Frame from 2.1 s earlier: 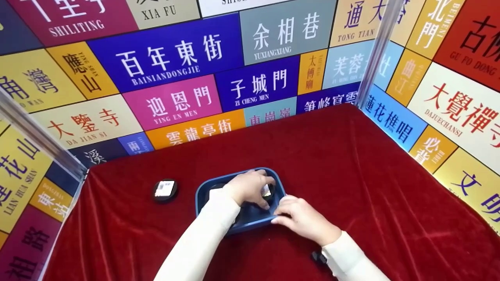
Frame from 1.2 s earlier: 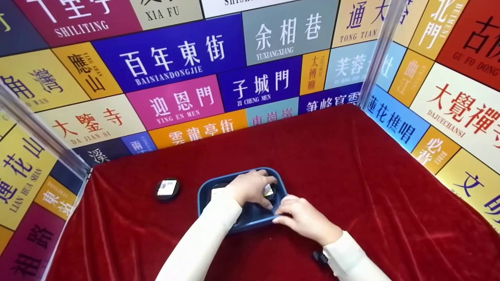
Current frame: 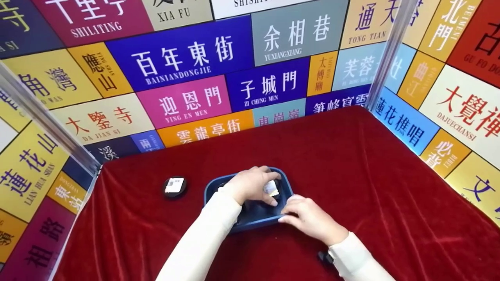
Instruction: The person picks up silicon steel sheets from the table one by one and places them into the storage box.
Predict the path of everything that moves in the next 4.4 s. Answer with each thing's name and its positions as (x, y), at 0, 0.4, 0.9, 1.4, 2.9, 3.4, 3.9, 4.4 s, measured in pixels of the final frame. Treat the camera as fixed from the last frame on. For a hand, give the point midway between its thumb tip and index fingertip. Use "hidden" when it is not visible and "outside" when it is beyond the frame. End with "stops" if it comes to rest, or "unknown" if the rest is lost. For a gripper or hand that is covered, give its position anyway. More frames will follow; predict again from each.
left hand: (284, 187) (280, 186) (278, 183) (275, 183) (264, 180) (256, 181) (250, 183) (246, 185)

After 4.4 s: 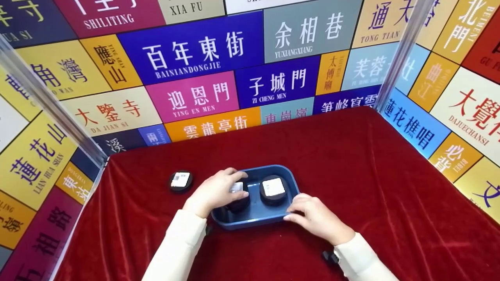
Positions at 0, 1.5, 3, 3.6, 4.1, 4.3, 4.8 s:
left hand: (252, 182) (238, 182) (229, 182) (225, 180) (219, 179) (219, 179) (216, 177)

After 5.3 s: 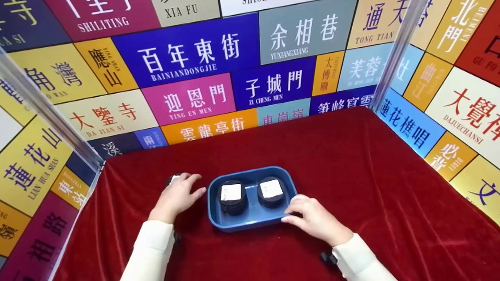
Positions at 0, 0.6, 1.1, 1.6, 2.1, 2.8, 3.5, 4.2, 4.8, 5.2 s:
left hand: (208, 179) (201, 180) (197, 179) stops

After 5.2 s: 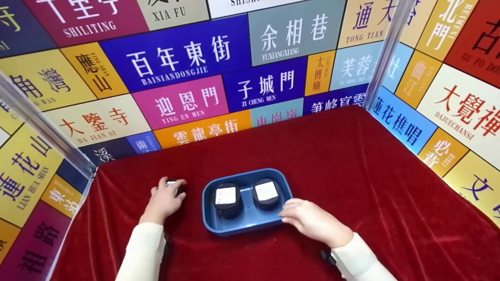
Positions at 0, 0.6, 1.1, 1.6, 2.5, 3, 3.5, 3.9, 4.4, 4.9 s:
black silicon steel sheet stack with white label: (173, 187) (174, 187) (176, 185) (180, 184) (186, 182) (191, 181) (196, 180) (200, 180) (205, 179) (210, 178)
left hand: (190, 184) (191, 184) (193, 182) (197, 181) (203, 180) (209, 180) (213, 180) (217, 179) (222, 180) (227, 179)

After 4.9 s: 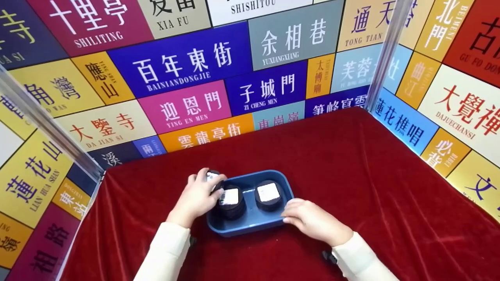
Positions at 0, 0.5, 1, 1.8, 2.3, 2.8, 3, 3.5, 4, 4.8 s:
black silicon steel sheet stack with white label: (212, 180) (217, 179) (222, 177) (231, 176) (239, 177) (250, 178) (252, 179) (256, 180) (259, 182) (266, 184)
left hand: (229, 181) (233, 181) (238, 179) (248, 179) (256, 180) (267, 182) (269, 183) (273, 183) (275, 184) (280, 188)

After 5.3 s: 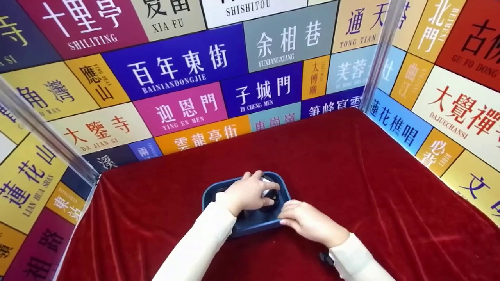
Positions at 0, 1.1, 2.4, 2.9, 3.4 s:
left hand: (281, 192) (283, 196) (282, 194) (268, 187) (253, 198)
right hand: (283, 217) (283, 218) (284, 217) (283, 216) (280, 202)

